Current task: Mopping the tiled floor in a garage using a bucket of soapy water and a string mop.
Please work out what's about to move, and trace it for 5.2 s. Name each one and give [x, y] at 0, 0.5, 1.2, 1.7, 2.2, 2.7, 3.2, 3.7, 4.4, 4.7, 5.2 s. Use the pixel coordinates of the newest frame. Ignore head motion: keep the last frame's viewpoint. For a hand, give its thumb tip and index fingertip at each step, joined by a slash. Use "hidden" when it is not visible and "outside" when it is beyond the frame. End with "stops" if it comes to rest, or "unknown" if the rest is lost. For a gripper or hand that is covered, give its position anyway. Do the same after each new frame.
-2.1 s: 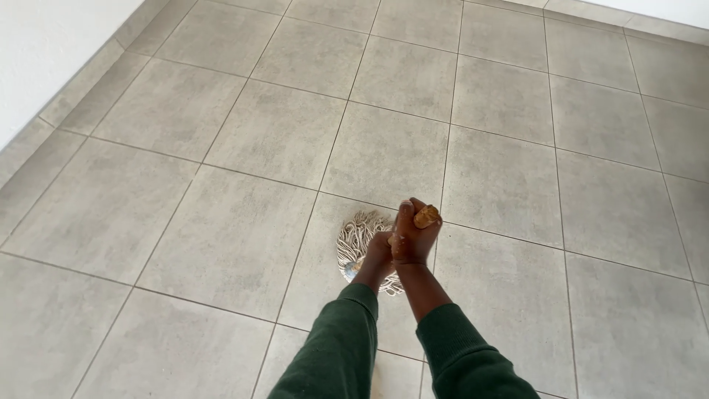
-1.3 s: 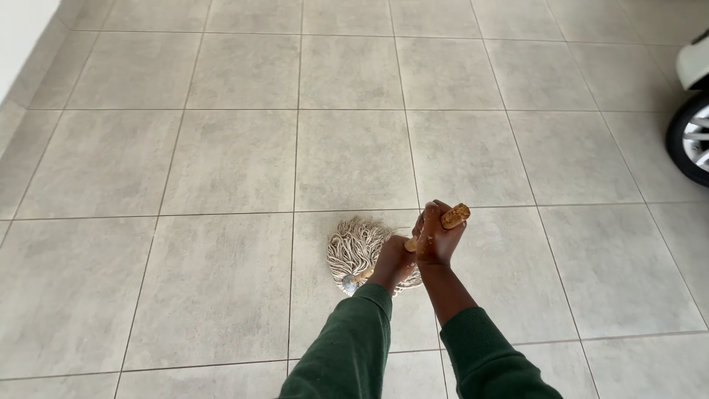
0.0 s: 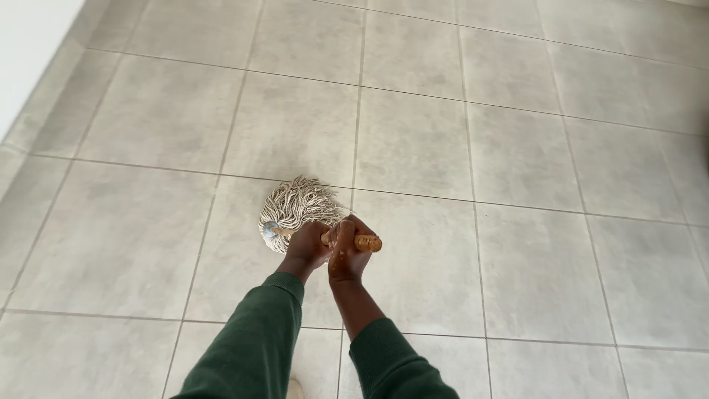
string mop with wooden handle: [296, 217] [252, 258] [316, 252] [325, 262] [278, 278] [233, 289] [206, 326] [200, 332] [211, 311] [206, 302] [178, 281]
left hand: [342, 241]/[330, 245] [303, 235]/[301, 248] [372, 217]/[367, 222] [404, 248]/[392, 247] [357, 266]/[338, 277] [307, 272]/[292, 282] [289, 318]/[276, 320] [279, 328]/[273, 333] [286, 325]/[283, 320] [279, 329]/[275, 322] [262, 294]/[253, 295]
right hand: [343, 221]/[345, 239] [277, 213]/[284, 232] [342, 200]/[350, 218] [417, 194]/[412, 207] [376, 241]/[377, 253] [307, 249]/[312, 268] [280, 295]/[281, 321] [269, 324]/[273, 352] [263, 330]/[266, 355] [278, 330]/[276, 356] [250, 308]/[243, 324]

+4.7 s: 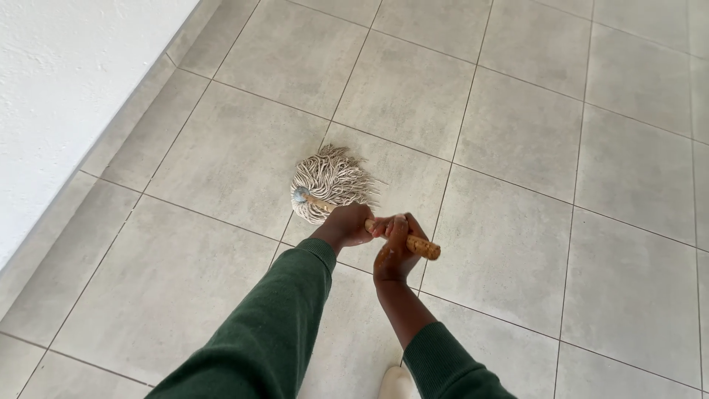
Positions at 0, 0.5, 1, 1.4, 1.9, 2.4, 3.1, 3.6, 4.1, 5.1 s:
string mop with wooden handle: [329, 188] [310, 167] [267, 187] [286, 197] [371, 185] [397, 186] [341, 200] [285, 213] [288, 214] [389, 210]
left hand: [369, 236]/[364, 231] [361, 204]/[350, 204] [329, 194]/[323, 199] [368, 177]/[365, 183] [429, 171]/[425, 179] [491, 200]/[476, 201] [413, 220]/[403, 219] [368, 216]/[354, 222] [390, 206]/[386, 215] [449, 226]/[448, 229]
right hand: [399, 215]/[393, 235] [376, 195]/[369, 206] [323, 166]/[330, 184] [361, 143]/[369, 163] [425, 123]/[423, 139] [521, 157]/[522, 170] [450, 190]/[452, 201] [391, 183]/[394, 199] [410, 169]/[414, 189] [465, 179]/[461, 197]

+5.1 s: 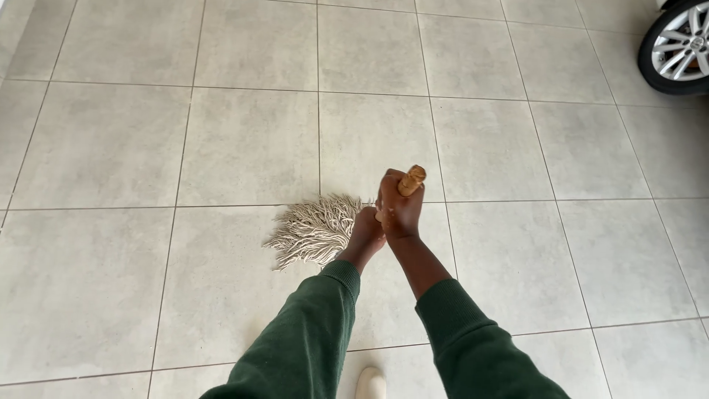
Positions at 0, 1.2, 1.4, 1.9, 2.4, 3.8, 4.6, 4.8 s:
string mop with wooden handle: [325, 231] [336, 223] [335, 213] [342, 210] [338, 209] [389, 206] [337, 238] [312, 244]
left hand: [392, 217]/[392, 220] [396, 232]/[392, 238] [396, 237]/[386, 242] [394, 237]/[386, 244] [384, 233]/[383, 240] [417, 200]/[427, 205] [414, 247]/[407, 239] [385, 243]/[375, 244]
right hand: [383, 179]/[385, 200] [399, 203]/[400, 221] [400, 208]/[402, 227] [398, 216]/[397, 233] [389, 219]/[388, 236] [422, 199]/[426, 209] [456, 213]/[460, 227] [414, 212]/[415, 225]

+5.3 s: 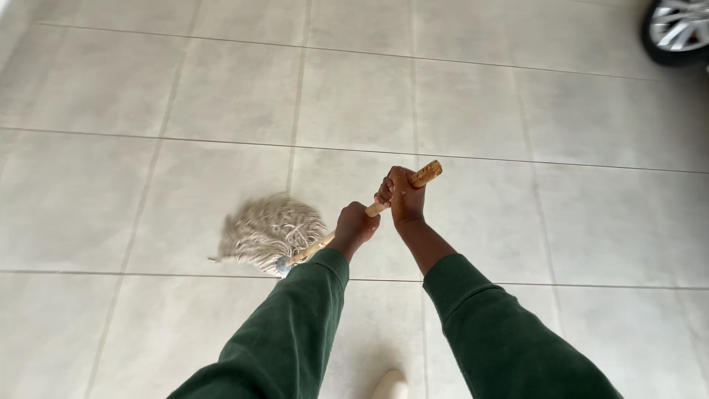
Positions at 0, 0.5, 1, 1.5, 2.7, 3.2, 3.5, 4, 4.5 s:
string mop with wooden handle: [281, 237] [372, 209] [412, 205] [416, 209] [422, 198] [419, 197] [421, 193] [415, 198] [411, 213]
left hand: [377, 217]/[369, 226] [440, 175]/[436, 191] [489, 215]/[477, 219] [485, 218]/[476, 225] [462, 227]/[452, 235] [452, 225]/[447, 234] [445, 220]/[445, 226] [434, 221]/[436, 228] [437, 220]/[435, 223]
right hand: [393, 171]/[399, 187] [440, 143]/[447, 161] [519, 164]/[515, 180] [515, 169]/[510, 185] [478, 203]/[477, 217] [471, 203]/[468, 219] [458, 208]/[457, 220] [464, 207]/[465, 223] [457, 199]/[465, 216]

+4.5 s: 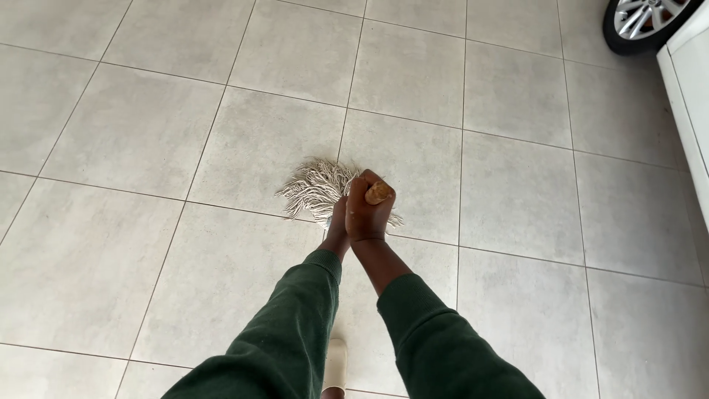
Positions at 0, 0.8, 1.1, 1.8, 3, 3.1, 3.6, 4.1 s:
string mop with wooden handle: [326, 194] [301, 186] [297, 189] [375, 184] [281, 199] [282, 198] [277, 186] [348, 157]
left hand: [366, 204]/[364, 207] [347, 192]/[347, 204] [356, 173]/[363, 181] [458, 196]/[442, 205] [337, 215]/[328, 218] [341, 219]/[330, 219] [344, 177]/[329, 168] [401, 161]/[408, 165]
right hand: [357, 180]/[362, 199] [334, 188]/[339, 202] [348, 167]/[352, 182] [488, 162]/[477, 174] [346, 214]/[337, 212] [347, 212]/[339, 211] [345, 180]/[341, 178] [404, 167]/[404, 167]

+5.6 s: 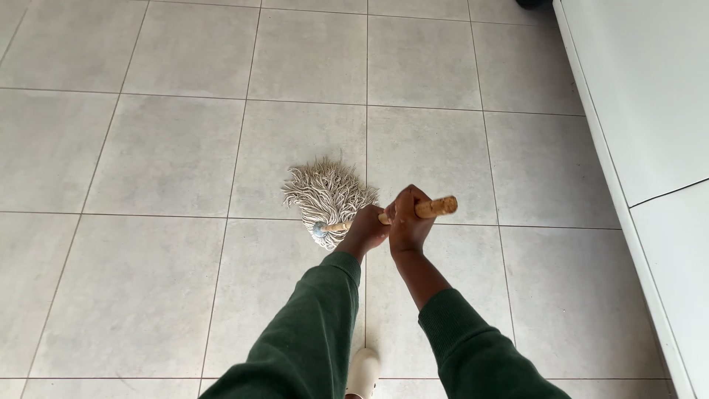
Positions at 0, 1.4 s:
string mop with wooden handle: [331, 208] [316, 212]
left hand: [395, 225]/[386, 225] [369, 226]/[367, 228]
right hand: [400, 196]/[401, 211] [365, 209]/[369, 231]

